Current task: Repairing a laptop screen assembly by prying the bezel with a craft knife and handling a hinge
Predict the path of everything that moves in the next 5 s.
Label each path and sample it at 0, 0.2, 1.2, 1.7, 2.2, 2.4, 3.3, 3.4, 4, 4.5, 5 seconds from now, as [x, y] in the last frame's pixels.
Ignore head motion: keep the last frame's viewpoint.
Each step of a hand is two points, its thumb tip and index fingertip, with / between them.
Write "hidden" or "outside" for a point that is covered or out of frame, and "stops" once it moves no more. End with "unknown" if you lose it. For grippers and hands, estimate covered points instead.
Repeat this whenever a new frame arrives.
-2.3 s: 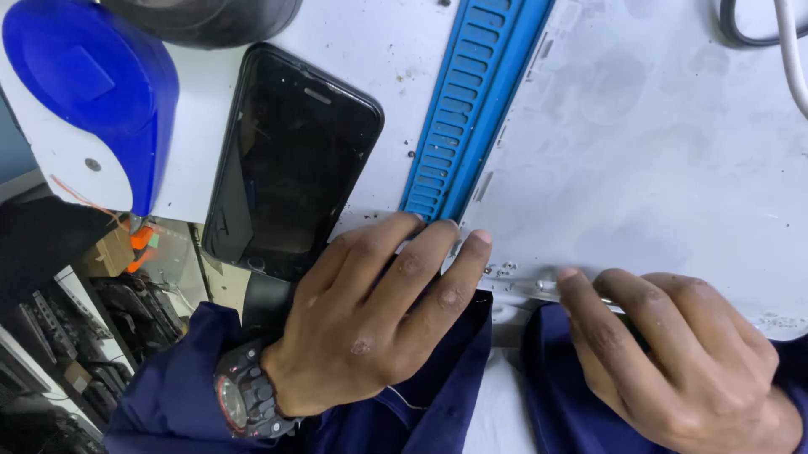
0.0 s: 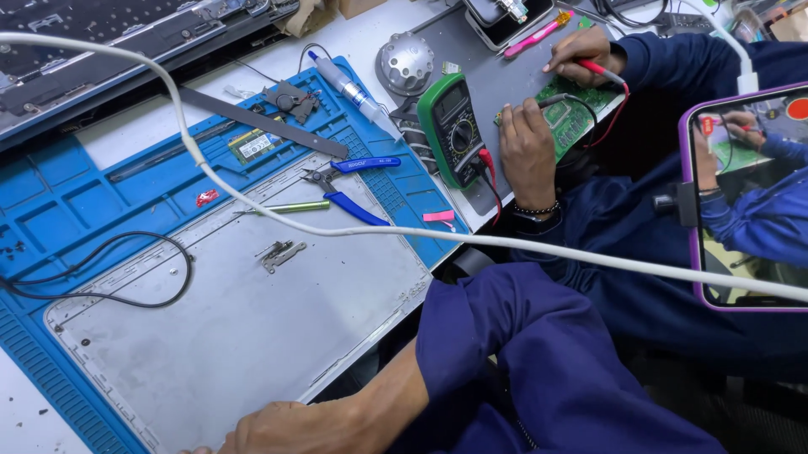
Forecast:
silver craft knife: hidden hidden hidden hidden [329, 416] outside outside outside [229, 410] [238, 437] [240, 439]
right hand: [507, 118]/[515, 101] [507, 118]/[513, 101] [509, 119]/[518, 100] [392, 261]/[391, 257] [351, 414]/[310, 434] outside outside outside [219, 434]/[223, 416] outside/[229, 440] outside/[227, 443]

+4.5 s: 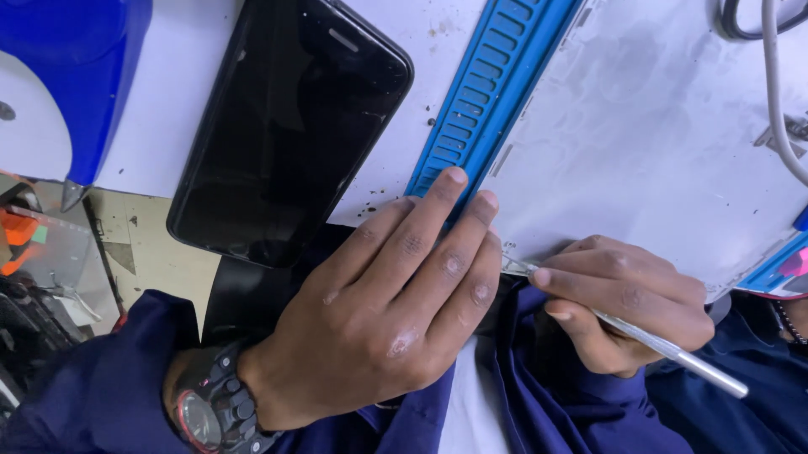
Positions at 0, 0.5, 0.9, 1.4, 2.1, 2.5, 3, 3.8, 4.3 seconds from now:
silver craft knife: [631, 330] [630, 334] [628, 332] [628, 331] [644, 341] outside [653, 232] [657, 245] [657, 269]
left hand: [496, 266]/[487, 245] [496, 266]/[493, 244] [496, 267]/[493, 244] [502, 261]/[494, 237] [499, 249]/[509, 246] [475, 240]/[501, 240] [482, 274]/[472, 289] [456, 250]/[438, 286] [455, 249]/[439, 276]
right hand: [551, 303]/[542, 277] [542, 304]/[539, 279] [540, 300]/[539, 277] [533, 305]/[533, 284] [577, 311]/[590, 286] [675, 449]/[641, 391] [561, 258]/[553, 243] [553, 258]/[550, 240] [540, 273]/[542, 252]

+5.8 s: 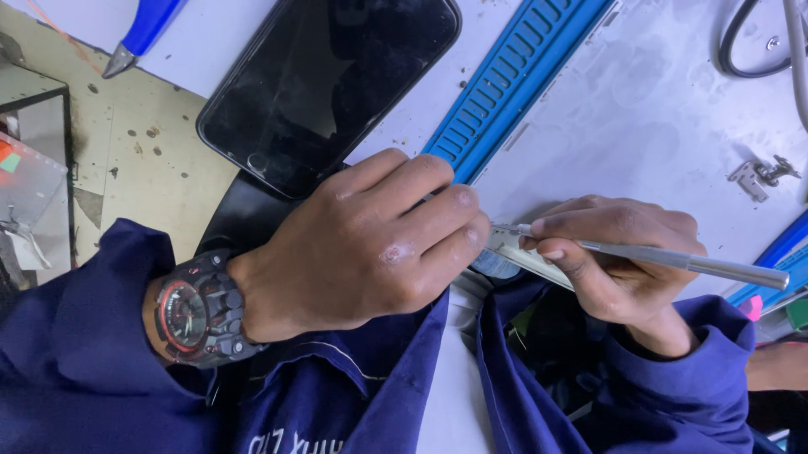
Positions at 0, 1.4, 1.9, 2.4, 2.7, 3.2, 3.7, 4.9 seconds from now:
silver craft knife: [641, 253] [637, 277] [635, 268] [625, 305] [646, 258] [649, 240] [640, 212] [638, 285]
left hand: [476, 194]/[456, 221] [482, 199]/[460, 214] [483, 200]/[456, 221] [483, 202]/[456, 220] [485, 202]/[455, 220] [470, 196]/[444, 224] [454, 193]/[430, 238] [476, 203]/[463, 221]
right hand: [541, 244]/[547, 235] [546, 258]/[547, 243] [540, 251]/[540, 238] [534, 275]/[541, 255] [550, 253]/[549, 235] [541, 246]/[540, 231] [515, 235]/[523, 220] [540, 261]/[543, 247]

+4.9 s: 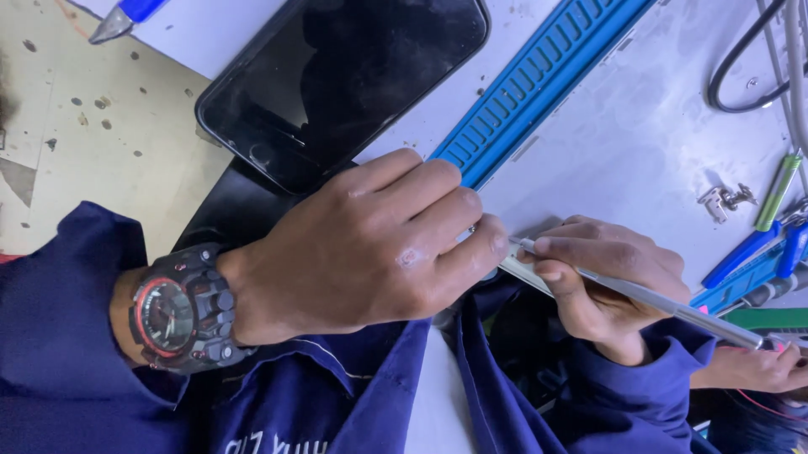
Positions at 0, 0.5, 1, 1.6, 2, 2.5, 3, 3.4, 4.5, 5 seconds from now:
silver craft knife: [634, 291] [605, 303] [619, 292] [613, 292] [613, 288] [628, 306] [624, 301] [611, 309] [604, 328] [618, 337]
left hand: [491, 206]/[475, 222] [508, 212]/[488, 223] [510, 218]/[502, 227] [517, 209]/[502, 225] [517, 210]/[507, 219] [514, 220]/[507, 214] [514, 218]/[510, 216] [512, 217]/[509, 213] [529, 208]/[530, 210] [521, 214]/[521, 217]
right hand: [542, 265]/[542, 251] [532, 256]/[557, 273] [545, 263]/[541, 258] [540, 264]/[539, 260] [542, 254]/[540, 260] [562, 268]/[561, 256] [565, 262]/[570, 278] [555, 260]/[567, 283] [565, 278]/[573, 303] [566, 296]/[565, 290]

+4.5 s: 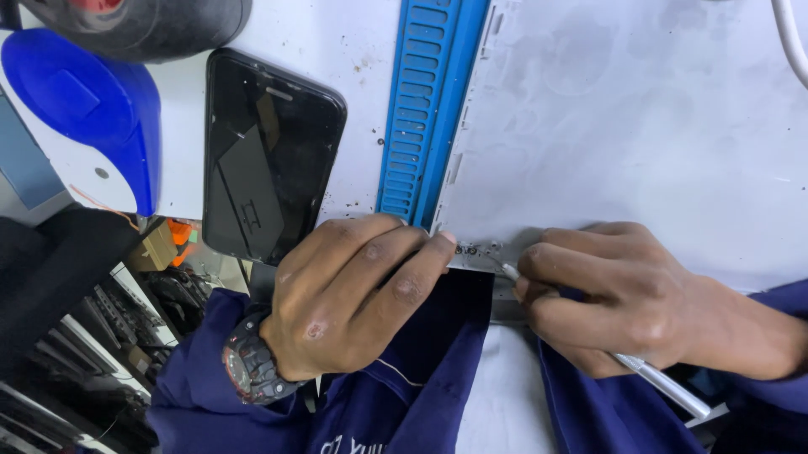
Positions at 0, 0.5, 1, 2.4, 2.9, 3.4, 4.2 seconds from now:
silver craft knife: [609, 346] [627, 358] [618, 295] [600, 239] [594, 220] [591, 313] [605, 305]
left hand: [444, 237]/[448, 238] [440, 244]/[447, 244] [424, 240]/[425, 262] [435, 242]/[435, 251] [435, 247]/[435, 253] stops
right hand: [536, 293]/[576, 313] [545, 312]/[552, 303] [626, 407]/[600, 304] [518, 234]/[524, 233] [533, 220]/[519, 222] [540, 286]/[525, 266] [552, 297]/[525, 259]

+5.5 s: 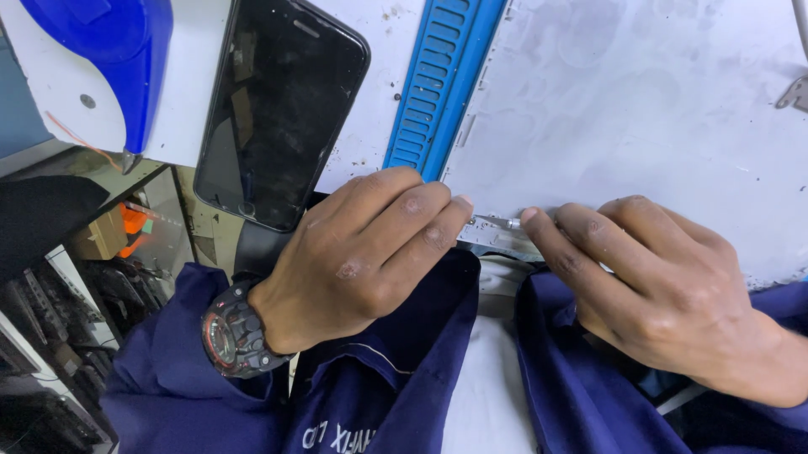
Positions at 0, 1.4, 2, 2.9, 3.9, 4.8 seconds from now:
silver craft knife: [603, 259] [607, 254] [604, 256] [602, 258] [594, 233] [555, 280]
right hand: [588, 246]/[533, 215] [589, 242]/[533, 211] [590, 242]/[535, 213] [584, 246]/[528, 214] [521, 207]/[562, 250] [536, 252]/[524, 235]

